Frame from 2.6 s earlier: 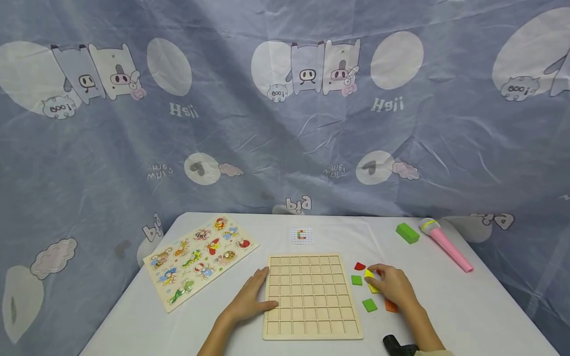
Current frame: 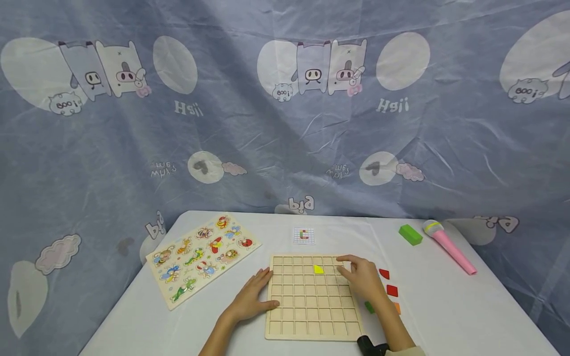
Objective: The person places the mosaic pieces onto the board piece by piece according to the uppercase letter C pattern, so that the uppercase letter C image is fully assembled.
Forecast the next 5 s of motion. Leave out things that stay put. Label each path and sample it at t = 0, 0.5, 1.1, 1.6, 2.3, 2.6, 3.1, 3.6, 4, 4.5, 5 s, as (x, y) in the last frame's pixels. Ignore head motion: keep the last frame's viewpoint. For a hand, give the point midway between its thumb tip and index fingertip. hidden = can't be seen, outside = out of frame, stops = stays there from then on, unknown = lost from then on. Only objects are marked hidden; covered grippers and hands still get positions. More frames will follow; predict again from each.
red square tile: (392, 291) (392, 291) (392, 289) (392, 288) (382, 272) (346, 264) (313, 257) (308, 266) stops
right hand: (344, 265) (389, 273) (402, 290) (402, 292) (391, 276) (356, 268) (321, 260) (317, 267) (317, 268) (318, 266) (345, 267)

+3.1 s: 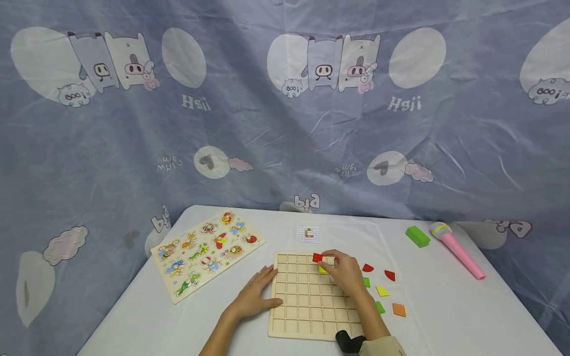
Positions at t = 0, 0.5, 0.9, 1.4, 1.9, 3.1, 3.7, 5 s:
red square tile: (318, 257) (312, 266) stops
yellow quarter-circle tile: (383, 291) (383, 291) (383, 291) (383, 291) hidden (381, 287) (384, 286) (304, 261)
right hand: (326, 260) (322, 267) (322, 268) (323, 266) (351, 268) (385, 289) (393, 289) (313, 261)

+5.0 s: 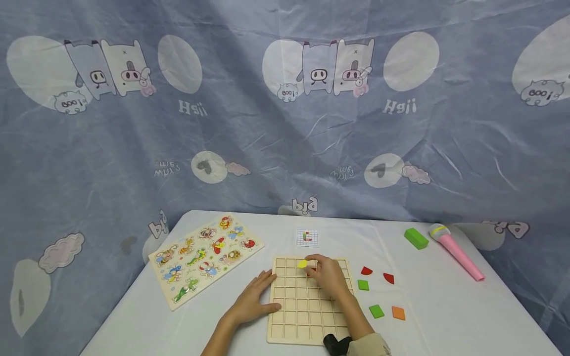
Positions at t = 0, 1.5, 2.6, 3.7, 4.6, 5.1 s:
green square tile: (363, 285) (363, 285) (363, 285) (363, 285) (307, 275) (302, 279)
right hand: (311, 265) (339, 268) (374, 286) (374, 289) (317, 277) (310, 280)

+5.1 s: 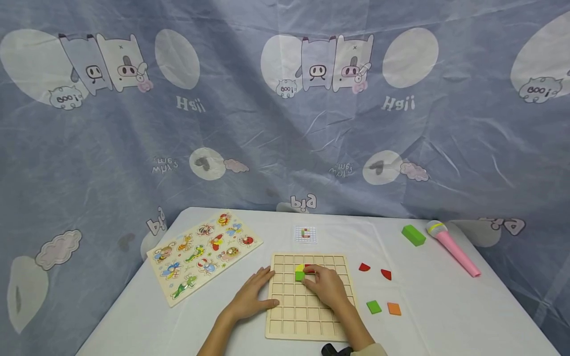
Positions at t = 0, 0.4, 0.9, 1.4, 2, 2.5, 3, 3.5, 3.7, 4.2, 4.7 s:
green square tile: (374, 307) (374, 307) (374, 307) (374, 307) (374, 307) (376, 306) (375, 305) (376, 303) (375, 300) (354, 284) (318, 285)
right hand: (309, 277) (308, 278) (308, 278) (324, 278) (370, 298) (381, 307) (384, 306) (384, 306) (384, 302) (364, 287) (327, 287)

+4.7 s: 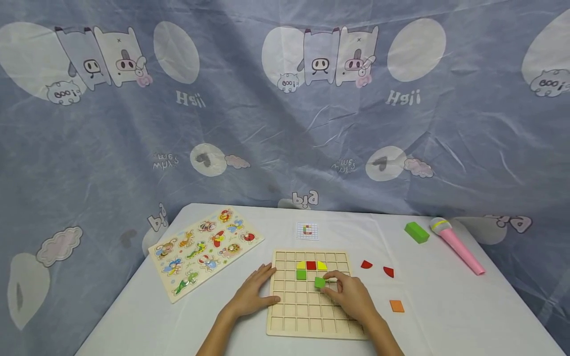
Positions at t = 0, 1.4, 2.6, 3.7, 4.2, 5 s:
green square tile: (320, 283) (301, 285) stops
red quarter-circle tile: (366, 264) (366, 264) (366, 264) (369, 267) (370, 264) (319, 286)
right hand: (329, 285) (309, 286) (373, 265) (377, 270) (378, 267) (326, 290)

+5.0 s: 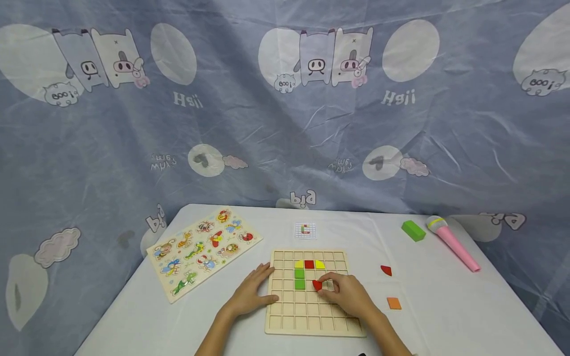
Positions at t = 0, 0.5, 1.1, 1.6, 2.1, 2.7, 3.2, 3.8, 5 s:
red quarter-circle tile: (317, 285) (302, 293) stops
orange square tile: (394, 304) (394, 304) (394, 304) (394, 304) (394, 304) (394, 303) (394, 303) (393, 298) (313, 292)
right hand: (324, 288) (309, 296) (307, 297) (307, 297) (316, 296) (376, 294) (400, 305) (398, 298) (318, 295)

